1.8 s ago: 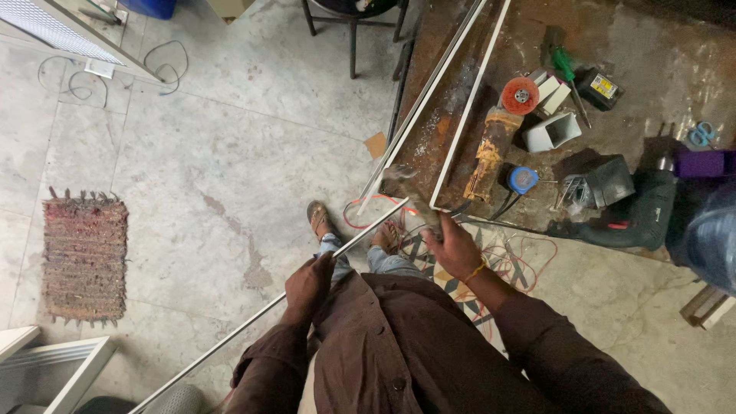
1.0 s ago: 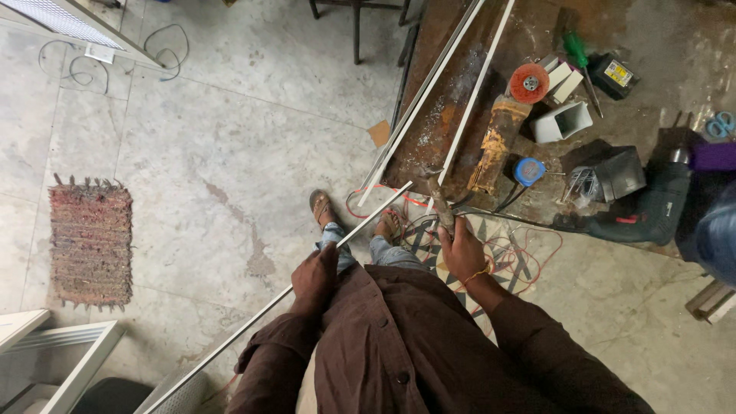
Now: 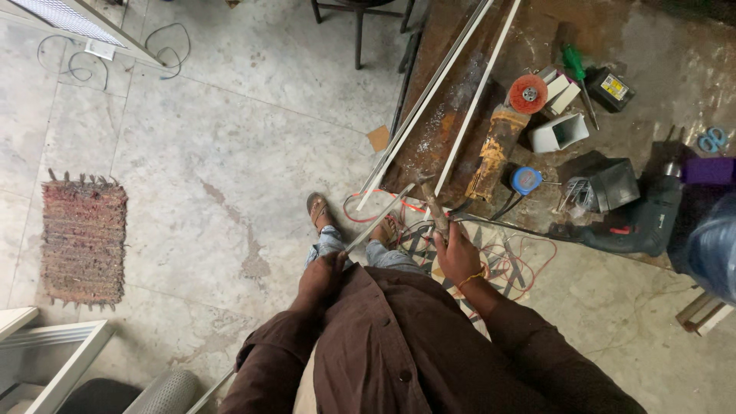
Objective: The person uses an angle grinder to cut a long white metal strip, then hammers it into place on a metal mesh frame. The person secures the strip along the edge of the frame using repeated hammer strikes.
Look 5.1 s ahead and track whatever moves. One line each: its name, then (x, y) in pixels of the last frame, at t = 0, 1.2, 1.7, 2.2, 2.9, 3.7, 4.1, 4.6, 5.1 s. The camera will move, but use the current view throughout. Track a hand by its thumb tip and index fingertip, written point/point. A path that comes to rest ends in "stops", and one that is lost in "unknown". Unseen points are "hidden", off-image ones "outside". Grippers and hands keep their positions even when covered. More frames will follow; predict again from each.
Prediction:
wooden-handled hammer: (440, 221) (458, 220) (433, 186) (532, 155) (557, 269) (529, 266) (529, 251) (501, 231) (452, 224)
long white metal strip: (298, 301) (279, 297) (367, 257) (488, 100) (491, 92) stops
long white metal strip: (430, 85) (430, 85) (430, 85) (430, 85) (430, 85) (404, 80) (232, 131) (310, 282) (283, 300)
left hand: (343, 253)/(341, 258) (344, 259)/(339, 253) (349, 273)/(347, 264) (401, 208)/(397, 193) (433, 156)/(419, 133) (353, 167)/(350, 158) (285, 254)/(272, 232) (329, 272)/(326, 261) (347, 253)/(344, 247)
right hand: (434, 232)/(447, 219) (445, 232)/(456, 222) (423, 205)/(435, 198) (503, 169)/(517, 152) (529, 278)/(538, 263) (509, 273)/(515, 256) (509, 259)/(516, 240) (485, 240)/(490, 235) (447, 238)/(462, 208)

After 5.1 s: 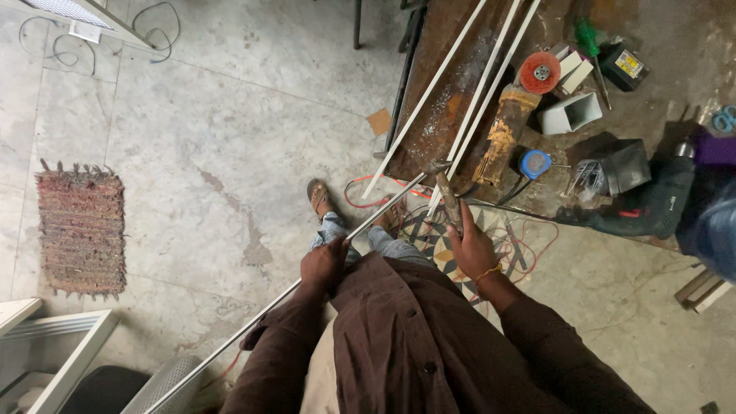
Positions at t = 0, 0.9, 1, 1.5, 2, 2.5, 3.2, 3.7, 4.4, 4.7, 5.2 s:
wooden-handled hammer: (454, 215) (458, 210) (458, 211) (447, 210) (447, 203) (448, 208) (459, 207) (380, 230) (395, 201) (462, 193) (463, 200)
long white metal strip: (283, 296) (285, 291) (290, 296) (301, 291) (295, 294) (269, 295) (84, 210) (125, 294) (263, 282) (276, 284) (274, 283)
left hand: (347, 245)/(344, 239) (346, 245)/(342, 244) (348, 242)/(347, 248) (348, 243)/(354, 256) (346, 242)/(352, 252) (342, 238)/(339, 240) (91, 199)/(136, 207) outside (362, 242)/(361, 229) (354, 228)/(352, 225) (358, 227)/(356, 223)
right hand: (449, 230)/(465, 199) (452, 228)/(469, 201) (453, 230)/(469, 204) (442, 223)/(459, 195) (442, 224)/(458, 196) (445, 228)/(460, 198) (440, 227)/(443, 216) (377, 252)/(380, 217) (399, 224)/(404, 197) (452, 207)/(464, 197) (454, 216)/(467, 199)

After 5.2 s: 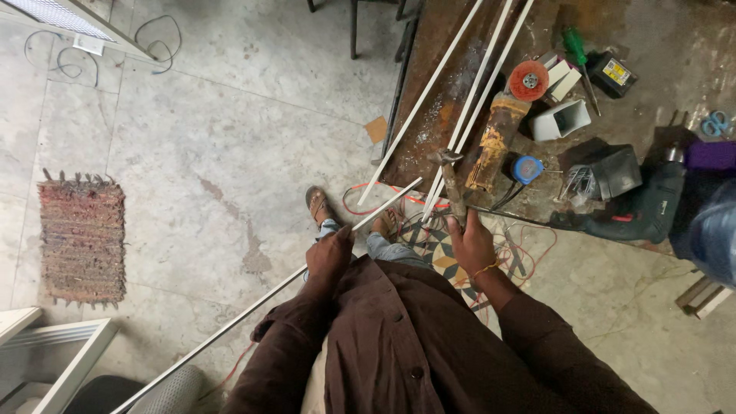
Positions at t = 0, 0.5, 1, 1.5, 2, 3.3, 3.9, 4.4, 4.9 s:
wooden-handled hammer: (458, 207) (450, 210) (447, 206) (444, 211) (450, 219) (546, 268) (546, 272) (535, 251) (506, 232)
long white metal strip: (269, 296) (272, 296) (301, 297) (301, 298) (273, 299) (463, 65) (490, 73) stops
long white metal strip: (434, 79) (434, 79) (434, 79) (434, 79) (434, 79) (434, 79) (451, 46) (394, 113) (355, 180)
left hand: (353, 236)/(351, 232) (351, 238)/(348, 236) (357, 234)/(364, 247) (358, 234)/(365, 245) (356, 232)/(353, 233) (430, 134)/(420, 134) (411, 119)/(403, 105) (335, 224)/(330, 226) (343, 196)/(341, 191)
right hand: (449, 223)/(462, 206) (446, 227)/(458, 217) (440, 222)/(452, 207) (440, 222)/(451, 214) (436, 233)/(446, 223) (527, 271)/(529, 252) (530, 276)/(531, 264) (519, 255)/(518, 239) (491, 242)/(486, 229)

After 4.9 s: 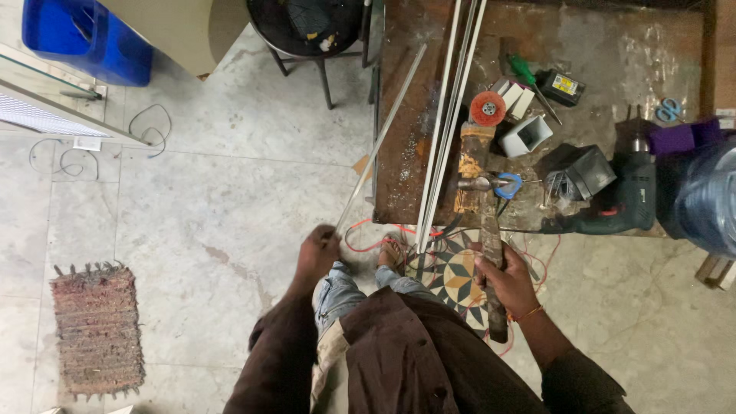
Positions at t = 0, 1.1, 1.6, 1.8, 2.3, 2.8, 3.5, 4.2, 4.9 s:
wooden-handled hammer: (491, 247) (446, 245) (434, 236) (436, 236) (440, 233) (431, 232) (431, 237) (434, 237) (443, 225)
long white metal strip: (343, 219) (284, 330) (271, 327) (274, 325) (278, 327) (295, 331) (291, 333) (255, 338) (240, 337)
left hand: (338, 235)/(335, 231) (362, 250)/(358, 253) (363, 246)/(359, 249) (363, 245)/(358, 248) (364, 247)/(360, 250) (365, 244)/(362, 254) (366, 246)/(364, 254) (365, 245)/(359, 248) (359, 241)/(353, 244)
right hand: (479, 259)/(473, 247) (439, 254)/(449, 243) (427, 247)/(438, 240) (431, 248)/(441, 239) (435, 247)/(445, 237) (426, 247)/(436, 235) (428, 251)/(438, 240) (432, 252)/(444, 239) (436, 237)/(445, 227)

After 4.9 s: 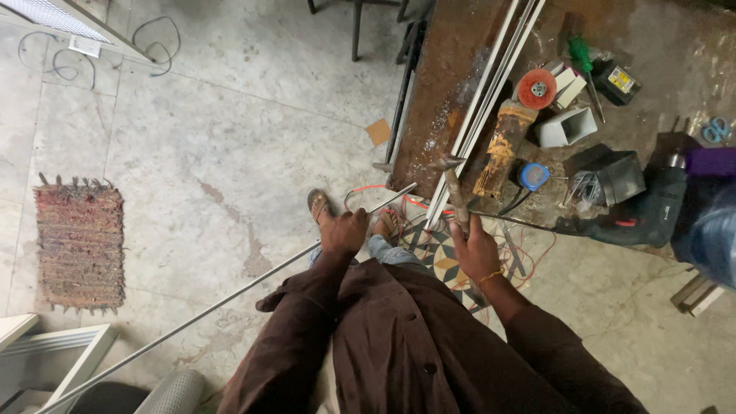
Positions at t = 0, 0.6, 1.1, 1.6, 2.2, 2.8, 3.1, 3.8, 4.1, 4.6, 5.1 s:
wooden-handled hammer: (461, 214) (421, 220) (402, 215) (418, 209) (454, 217) (456, 218) (455, 217) (458, 217) (465, 220) (455, 216) (451, 214)
long white metal strip: (232, 297) (201, 297) (156, 298) (265, 291) (268, 294) (266, 295) (269, 296) (266, 297) (278, 297) (295, 298) (298, 297)
right hand: (452, 225)/(463, 216) (412, 239)/(415, 221) (396, 238)/(405, 211) (414, 224)/(424, 208) (451, 231)/(461, 221) (452, 231)/(467, 217) (451, 231)/(465, 218) (454, 234)/(466, 223) (458, 233)/(469, 221) (449, 229)/(460, 218) (448, 231)/(458, 222)

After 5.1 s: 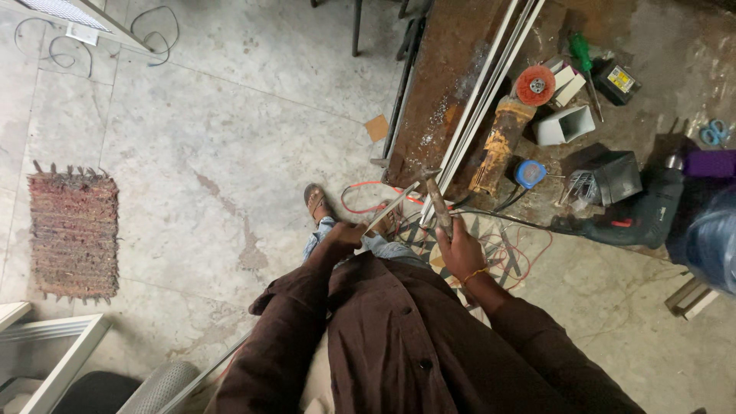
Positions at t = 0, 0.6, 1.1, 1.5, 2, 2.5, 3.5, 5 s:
wooden-handled hammer: (443, 216) (448, 217) (440, 215) (446, 213) (457, 208) (404, 170) outside hidden
long white metal strip: (287, 298) (290, 300) (216, 298) (221, 299) (255, 283) (234, 292) outside hidden
left hand: (365, 224)/(372, 236) (368, 224)/(369, 235) (357, 213)/(352, 216) (358, 214)/(352, 217) (355, 218)/(353, 227) (250, 247)/(275, 261) outside unknown
right hand: (439, 233)/(449, 224) (444, 232)/(455, 223) (435, 229)/(449, 215) (438, 228)/(450, 215) (449, 215)/(449, 217) (394, 183)/(397, 180) outside outside

